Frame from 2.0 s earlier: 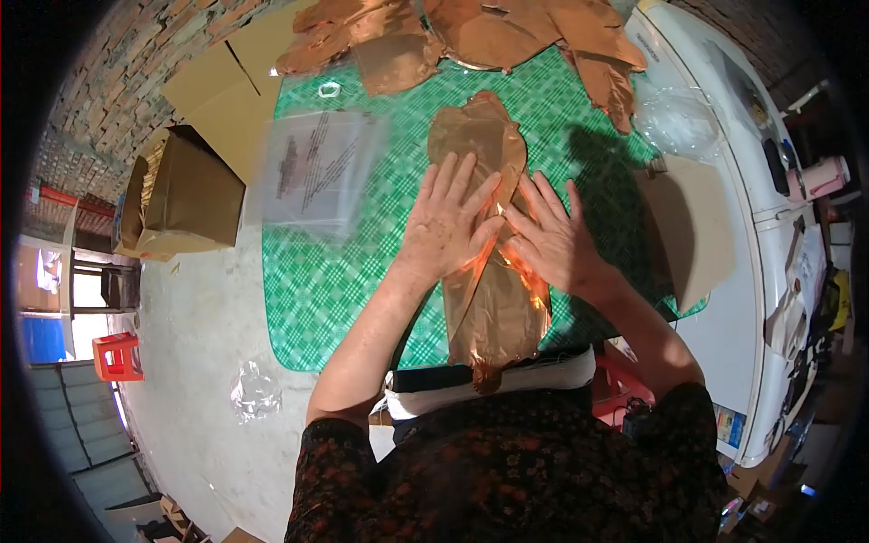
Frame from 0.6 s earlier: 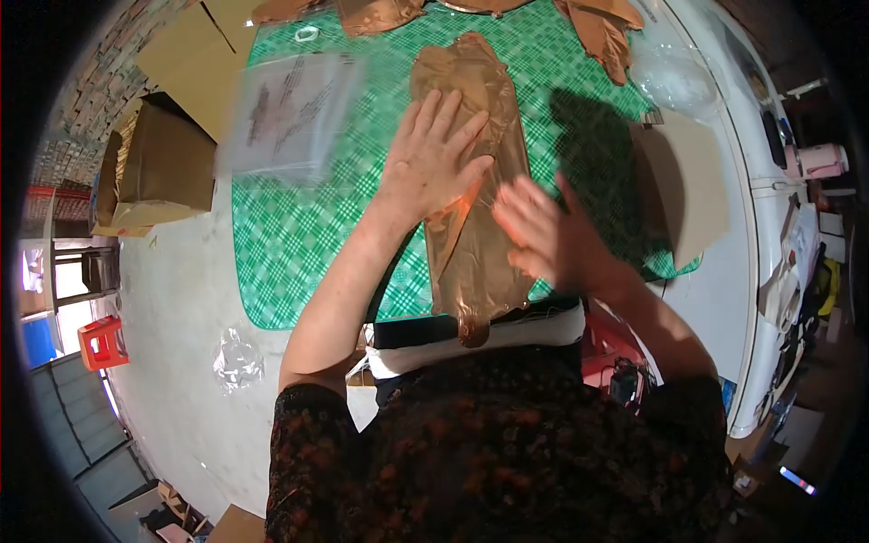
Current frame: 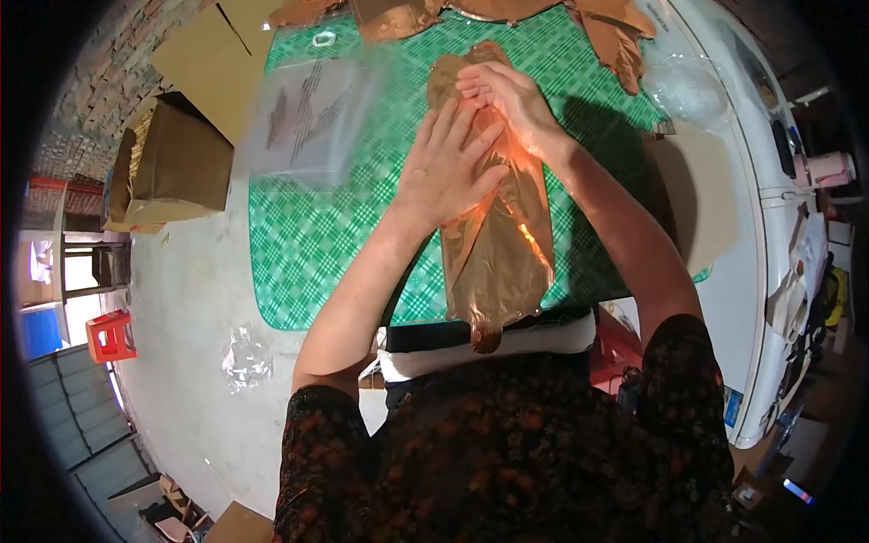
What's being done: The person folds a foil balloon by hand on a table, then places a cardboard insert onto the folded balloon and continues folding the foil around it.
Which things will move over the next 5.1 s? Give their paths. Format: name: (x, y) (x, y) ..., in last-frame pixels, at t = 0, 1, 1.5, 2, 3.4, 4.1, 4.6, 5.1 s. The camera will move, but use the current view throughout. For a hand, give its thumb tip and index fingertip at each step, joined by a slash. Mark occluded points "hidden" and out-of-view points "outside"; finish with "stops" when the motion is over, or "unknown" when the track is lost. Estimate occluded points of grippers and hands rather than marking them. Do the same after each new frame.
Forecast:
left hand: (504, 168)/(499, 119) (501, 272)/(495, 201) (517, 189)/(495, 132) (518, 191)/(501, 134) (523, 197)/(510, 137) (523, 200)/(517, 139) unknown
right hand: (480, 69)/(460, 76) (473, 81)/(461, 78) (488, 67)/(475, 68) (506, 78)/(515, 74) (495, 70)/(496, 72) (484, 51)/(484, 56) (474, 60)/(477, 59) (481, 69)/(478, 62)

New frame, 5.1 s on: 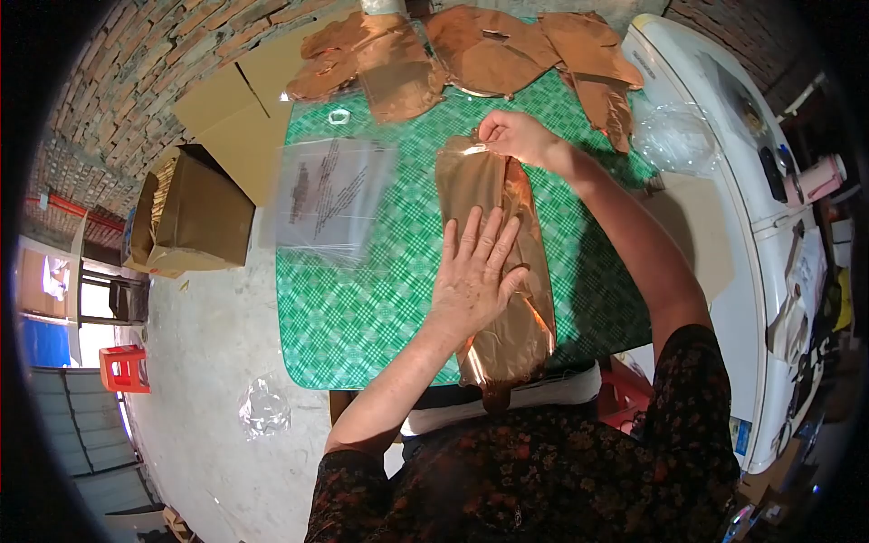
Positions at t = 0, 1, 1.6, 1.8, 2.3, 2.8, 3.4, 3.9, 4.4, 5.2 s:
copper foil balloon: (497, 261) (496, 259) (499, 268) (500, 270) (501, 269) (500, 269) (497, 267) (498, 277) stops
beige cardboard insert: (693, 233) (693, 233) (693, 233) (693, 233) (699, 239) (697, 233) (643, 198) (487, 189) (489, 176) (490, 184)
right hand: (482, 148)/(479, 140) (510, 161)/(504, 119) (676, 288)/(688, 265) (681, 292)/(688, 275) (675, 281)/(681, 276) (684, 273)/(682, 266) (638, 280)/(642, 253) (494, 230)/(484, 219) (488, 191)/(472, 185) (491, 195)/(469, 186)

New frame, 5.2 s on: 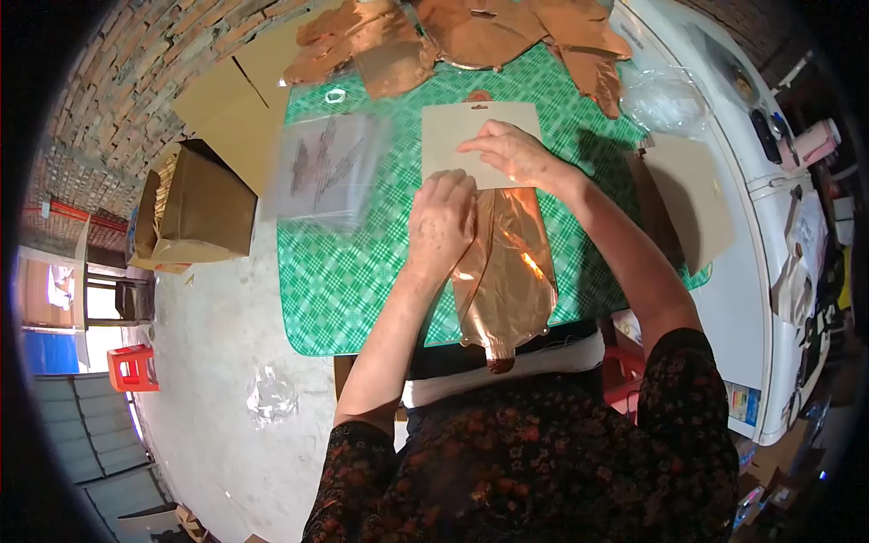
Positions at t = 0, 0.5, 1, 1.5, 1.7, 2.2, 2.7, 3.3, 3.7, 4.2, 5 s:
copper foil balloon: (497, 238) (498, 241) (497, 244) (494, 242) (495, 244) (495, 250) (493, 245) (483, 150) (485, 152) (473, 164) (492, 183)
beige cardboard insert: (481, 145) (486, 145) (485, 165) (482, 160) (482, 161) (485, 167) (486, 170) (470, 163) (470, 160) (479, 162) (492, 182)
left hand: (469, 201)/(470, 179) (469, 200)/(472, 183) (470, 214)/(473, 201) (473, 204)/(476, 191) (473, 200)/(476, 189) (474, 203)/(473, 198) (469, 190)/(471, 192) (435, 147)/(460, 162) (454, 176)/(459, 191) (443, 177)/(441, 204) (461, 167)/(461, 178)
right hand: (484, 159)/(462, 150) (505, 296)/(486, 253) (500, 295)/(482, 247) (500, 290)/(483, 247) (506, 292)/(491, 245) (541, 330)/(521, 295) (547, 284)/(537, 262) (511, 102)/(505, 125) (535, 139)/(531, 130) (534, 209)/(538, 187) (533, 226)/(549, 223)

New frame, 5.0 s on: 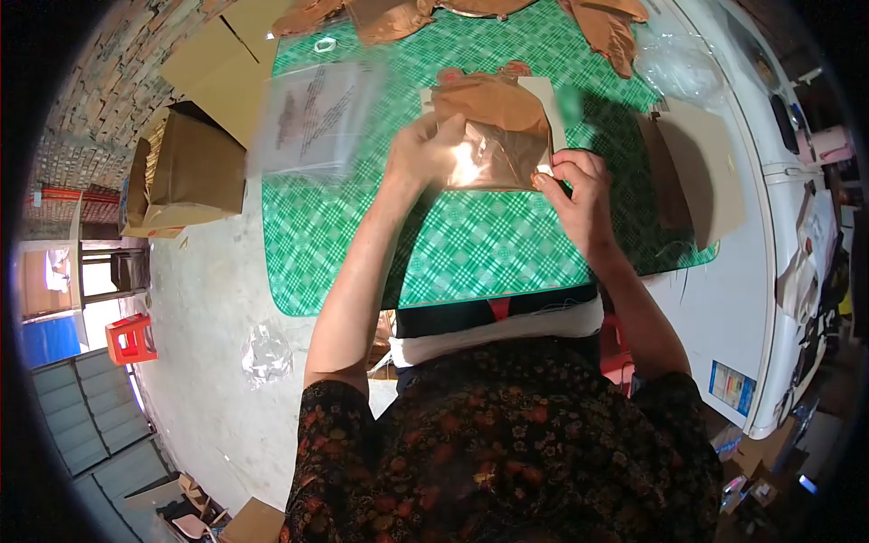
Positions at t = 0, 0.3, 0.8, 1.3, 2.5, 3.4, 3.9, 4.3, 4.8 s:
left hand: (458, 115)/(458, 127) (454, 116)/(466, 122) (462, 111)/(449, 83) (492, 160)/(484, 113) (461, 170)/(438, 127) (450, 190)/(435, 172) (453, 186)/(438, 163) (457, 187)/(439, 162) (461, 198)/(441, 169)

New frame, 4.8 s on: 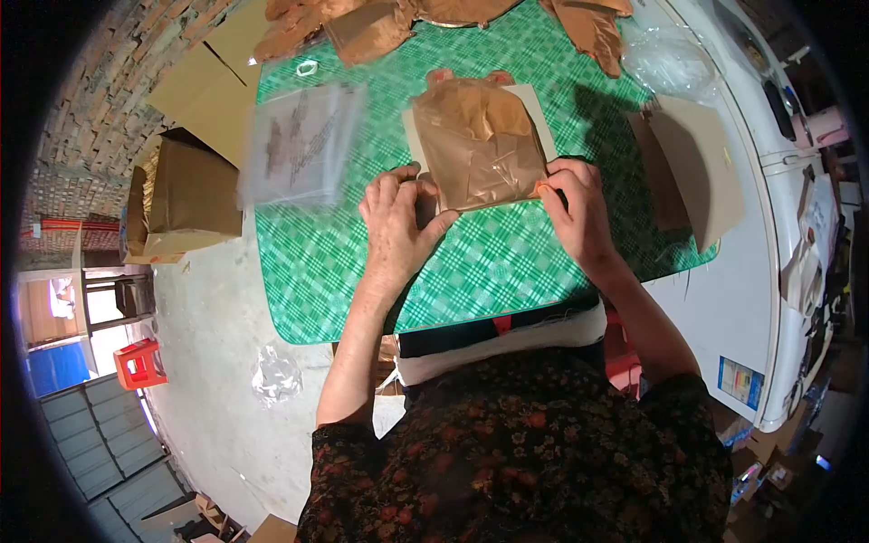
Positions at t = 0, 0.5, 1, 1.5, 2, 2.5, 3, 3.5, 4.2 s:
copper foil balloon: (478, 144) (479, 141) (488, 135) (505, 241) (504, 232) (503, 227) (503, 233) stops
beige cardboard insert: (479, 148) (480, 147) (479, 146) (482, 142) (478, 129) (449, 102) stops
left hand: (453, 218)/(430, 191) (457, 219)/(432, 184) (423, 222)/(429, 180) (437, 206)/(430, 183) (450, 191)/(434, 158) (470, 191)/(468, 150) (482, 219)/(478, 169) (486, 221)/(482, 172) (481, 216)/(481, 169)
right hand: (540, 191)/(549, 184) (516, 141)/(543, 145) (541, 158)/(544, 156) (568, 259)/(549, 259) (538, 306)/(550, 251) (540, 302)/(566, 237) (530, 305)/(550, 240) (517, 309)/(544, 241) (561, 252)/(550, 215)

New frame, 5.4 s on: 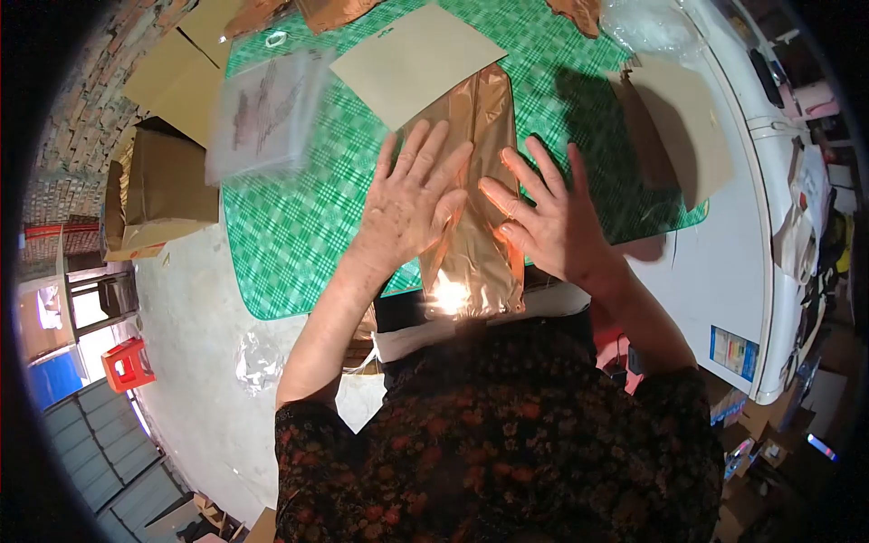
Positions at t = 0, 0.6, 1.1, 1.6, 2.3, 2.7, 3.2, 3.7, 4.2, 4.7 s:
beige cardboard insert: (415, 64) (415, 64) (415, 64) (415, 64) (415, 64) (411, 64) (445, 41) (466, 84) stops
left hand: (460, 192)/(465, 142) (467, 201)/(483, 154) stops
right hand: (506, 229)/(490, 185) (505, 218)/(501, 164) (503, 165)/(499, 114) (495, 110)/(497, 67) (502, 135)/(497, 99) (463, 49)/(483, 32) (518, 36)/(524, 44) (531, 105)/(547, 79) (535, 110)/(543, 92) (459, 110)/(422, 87)

